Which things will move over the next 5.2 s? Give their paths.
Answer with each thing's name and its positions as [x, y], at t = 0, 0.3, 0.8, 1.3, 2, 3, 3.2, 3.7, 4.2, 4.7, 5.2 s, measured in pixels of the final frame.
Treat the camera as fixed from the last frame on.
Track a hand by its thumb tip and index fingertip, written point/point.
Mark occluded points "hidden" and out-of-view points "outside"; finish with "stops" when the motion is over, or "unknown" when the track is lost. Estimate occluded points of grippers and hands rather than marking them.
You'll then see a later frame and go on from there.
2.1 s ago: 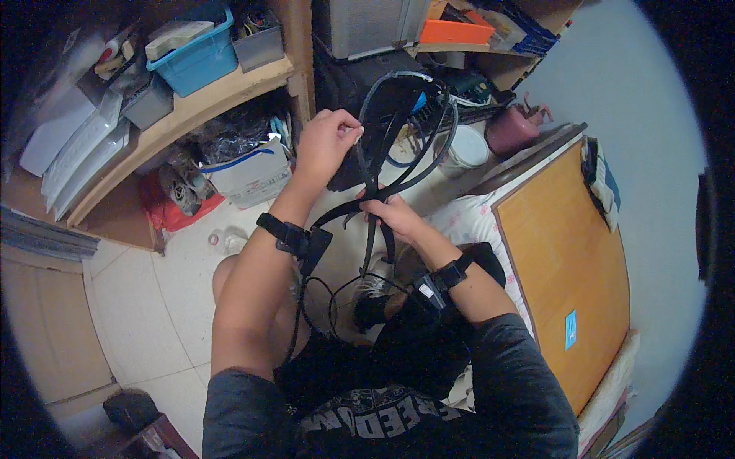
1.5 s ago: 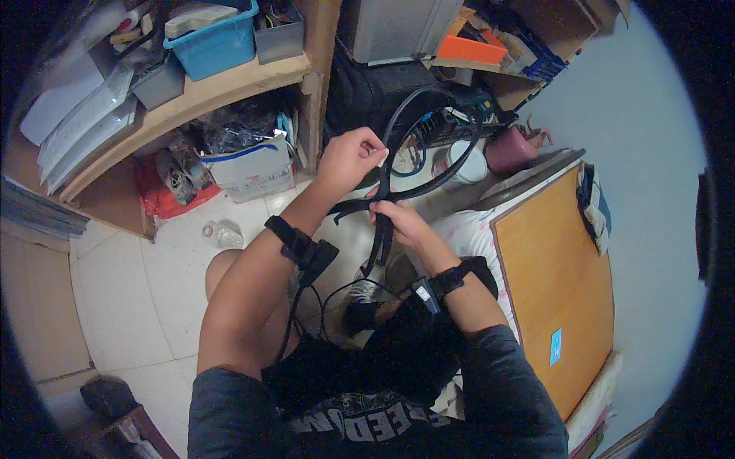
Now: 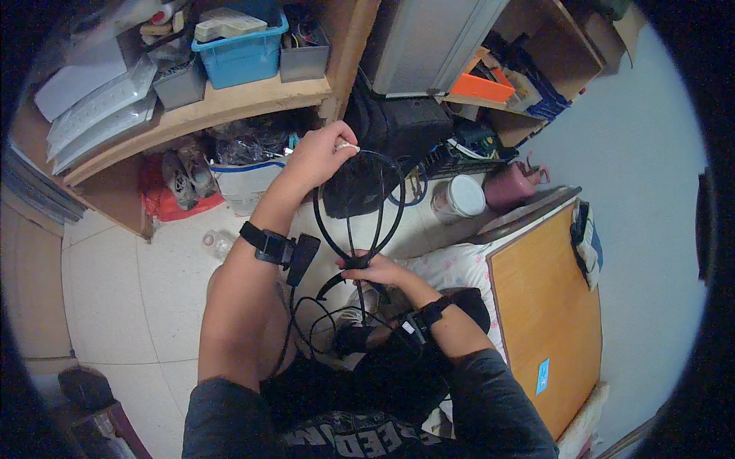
black plastic wig stand: [357, 229] [366, 224] [377, 212] [394, 221] [391, 214] [406, 211] [406, 211] [407, 214] [405, 215] [401, 219] [398, 222]
small crumpled white wipe: [349, 148] [351, 140] [386, 165] [408, 176] hidden [412, 205] [410, 205] [410, 199] [406, 201] stops
left hand: [354, 148]/[348, 140] [357, 140]/[350, 132] [388, 164]/[385, 156] [412, 176]/[410, 167] [412, 183]/[413, 178] [413, 204]/[399, 206] [411, 204]/[397, 207] [407, 201]/[395, 205] [402, 207]/[392, 206] [406, 209]/[393, 207] [400, 210]/[390, 210]
right hand: [344, 272]/[342, 264] [359, 266]/[356, 244] [409, 197]/[406, 177] [419, 198]/[422, 175] [406, 204]/[408, 185] [427, 193]/[418, 181] [427, 192]/[418, 182] [429, 194]/[419, 182] [424, 195]/[415, 180] [425, 195]/[414, 182] [421, 195]/[408, 186]

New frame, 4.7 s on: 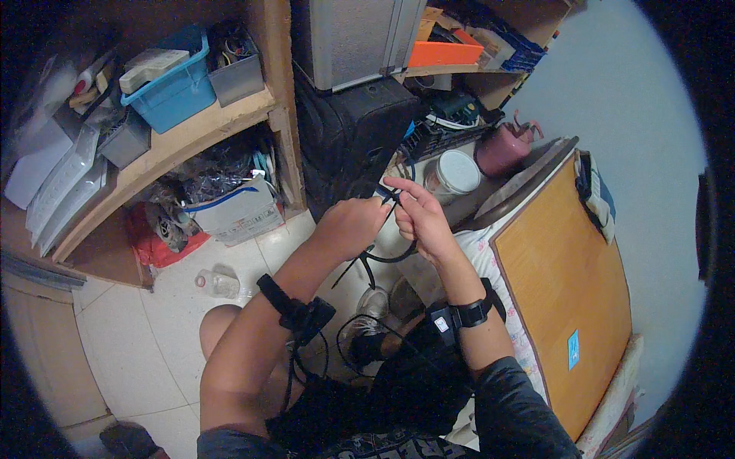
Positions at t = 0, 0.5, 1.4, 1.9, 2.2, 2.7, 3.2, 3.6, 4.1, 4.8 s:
black plastic wig stand: [381, 224] [380, 227] [379, 218] [379, 213] [382, 216] [384, 216] [379, 209] [387, 202] [389, 203] [376, 168]
small crumpled white wipe: [386, 201] [386, 206] [372, 201] [368, 189] [376, 193] hidden hidden hidden hidden hidden
left hand: [385, 210]/[372, 211] [380, 212]/[370, 214] [371, 200]/[370, 202] [369, 190]/[370, 178] [374, 195]/[380, 182] [377, 204]/[385, 198] [346, 176]/[355, 176] [339, 231]/[330, 217] [353, 242]/[337, 224] [366, 207]/[342, 209]
right hand: [402, 190]/[387, 179] [398, 191]/[382, 184] [397, 193]/[384, 178] [386, 201]/[381, 178] [386, 203]/[382, 179] [384, 205]/[381, 178] [397, 192]/[399, 167] [439, 170]/[435, 153] [455, 167]/[446, 152] [421, 179]/[404, 174]

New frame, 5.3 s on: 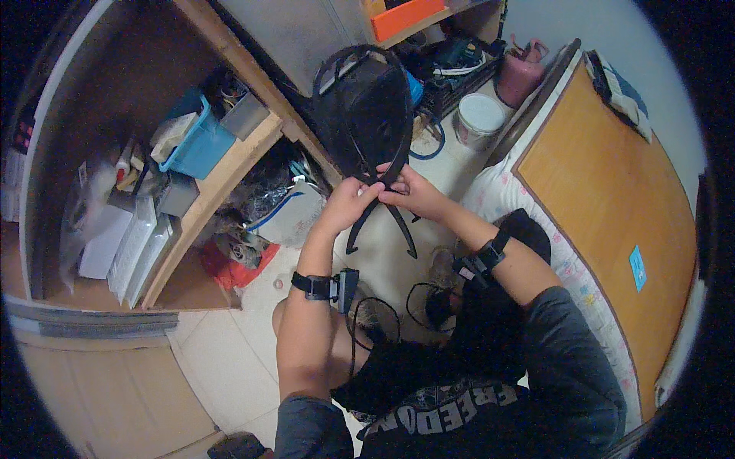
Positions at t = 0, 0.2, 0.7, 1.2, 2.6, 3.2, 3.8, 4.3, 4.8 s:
black plastic wig stand: [370, 143] [366, 140] [396, 134] [388, 137] [394, 140] [424, 131] [423, 129] [438, 122] [411, 139]
small crumpled white wipe: hidden [357, 189] [340, 162] [357, 153] [381, 165] [361, 177] [380, 166] [345, 167] [394, 170]
left hand: [382, 184]/[376, 187] [376, 185]/[373, 186] [351, 154]/[346, 148] [362, 156]/[358, 141] [379, 165]/[379, 156] [366, 180]/[363, 169] [383, 170]/[380, 159] [352, 169]/[347, 159] [395, 175]/[392, 166]
right hand: [382, 190]/[379, 168] [382, 191]/[379, 167] [391, 170]/[401, 153] [382, 175]/[403, 167] [391, 168]/[396, 146] [413, 140]/[418, 141] [414, 142]/[417, 145] [430, 124]/[428, 134] [402, 156]/[404, 156]

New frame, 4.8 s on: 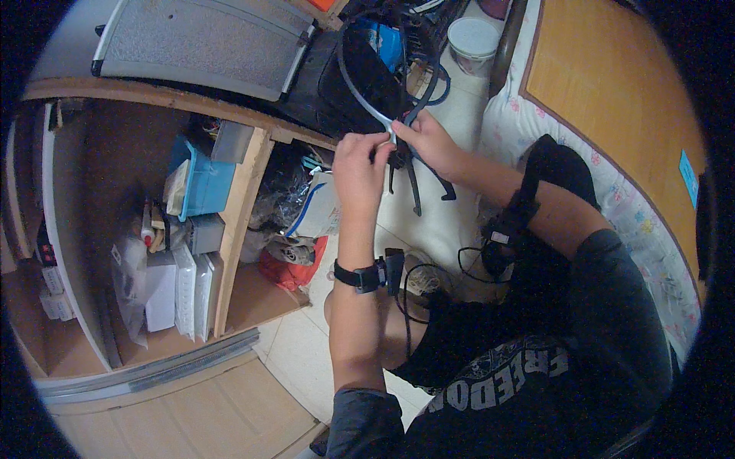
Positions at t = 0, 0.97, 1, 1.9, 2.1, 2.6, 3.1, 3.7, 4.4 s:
black plastic wig stand: [396, 98] [398, 88] [398, 85] [399, 84] [400, 77] [397, 78] [382, 93] [366, 107] [367, 106]
small crumpled white wipe: [388, 138] [379, 138] [376, 139] [378, 149] [360, 159] [360, 160] [373, 155] [351, 142] [347, 138]
left hand: [392, 143]/[386, 135] [386, 148]/[379, 139] [383, 149]/[377, 140] [382, 150]/[372, 142] [366, 161]/[356, 151] [368, 160]/[361, 148] [384, 157]/[377, 144] [343, 135]/[338, 128] [341, 138]/[338, 126]
right hand: [394, 119]/[398, 117] [396, 105]/[404, 102] [398, 103]/[404, 100] [395, 106]/[402, 103] [396, 95]/[401, 91] [401, 98]/[398, 87] [396, 117]/[394, 99] [387, 144]/[383, 119] [387, 140]/[386, 116]

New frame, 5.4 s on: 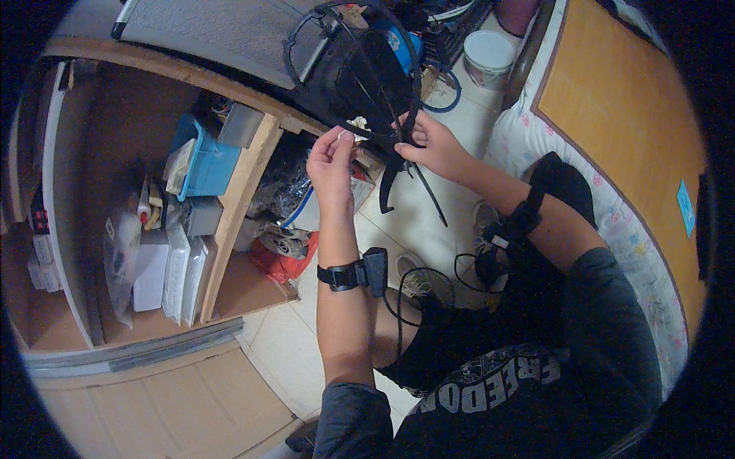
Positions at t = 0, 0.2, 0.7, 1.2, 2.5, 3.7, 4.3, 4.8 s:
black plastic wig stand: [377, 109] [383, 103] [387, 109] [404, 101] [383, 158] [399, 112] [397, 99] [444, 54]
small crumpled white wipe: [355, 129] [356, 130] [361, 127] [368, 130] [272, 150] [315, 144] [369, 141] [364, 118]
left hand: [348, 131]/[343, 125] [345, 130]/[344, 119] [365, 129]/[362, 120] [373, 130]/[372, 128] [278, 146]/[276, 136] [319, 143]/[311, 132] [371, 144]/[365, 131] [370, 120]/[360, 110]
right hand: [397, 146]/[398, 122] [401, 142]/[401, 119] [405, 145]/[402, 121] [409, 147]/[409, 124] [413, 185]/[401, 155] [402, 158]/[404, 131] [402, 136]/[400, 104] [433, 80]/[442, 66]

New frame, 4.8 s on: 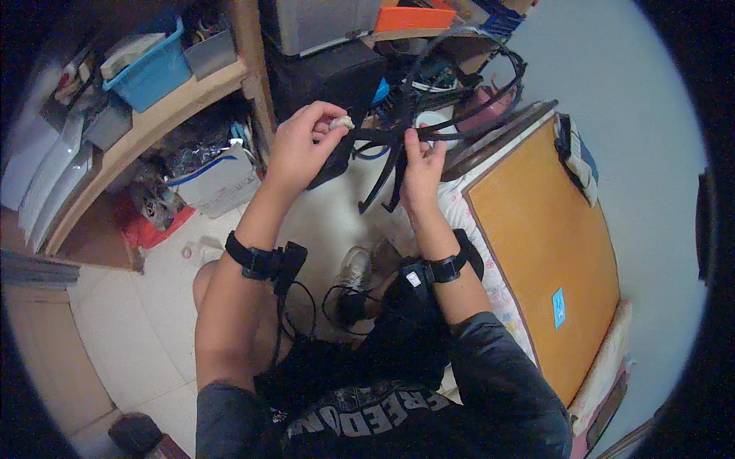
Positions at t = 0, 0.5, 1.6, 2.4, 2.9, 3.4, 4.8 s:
black plastic wig stand: [431, 117] [440, 134] [443, 136] [476, 140] [472, 140] [463, 135] [460, 130]
small crumpled white wipe: [341, 123] [382, 144] [411, 161] [410, 125] [409, 130] [434, 148] [435, 171]
left hand: [345, 127]/[342, 114] [382, 145]/[380, 132] [407, 164]/[408, 154] [412, 127]/[409, 120] [409, 135]/[410, 126] [431, 155]/[436, 147] [437, 173]/[435, 166]
right hand: [409, 129]/[420, 123] [418, 139]/[422, 142] [421, 151]/[430, 150] [461, 144]/[456, 149] [458, 143]/[456, 148] [451, 144]/[445, 142] [450, 139]/[447, 134]

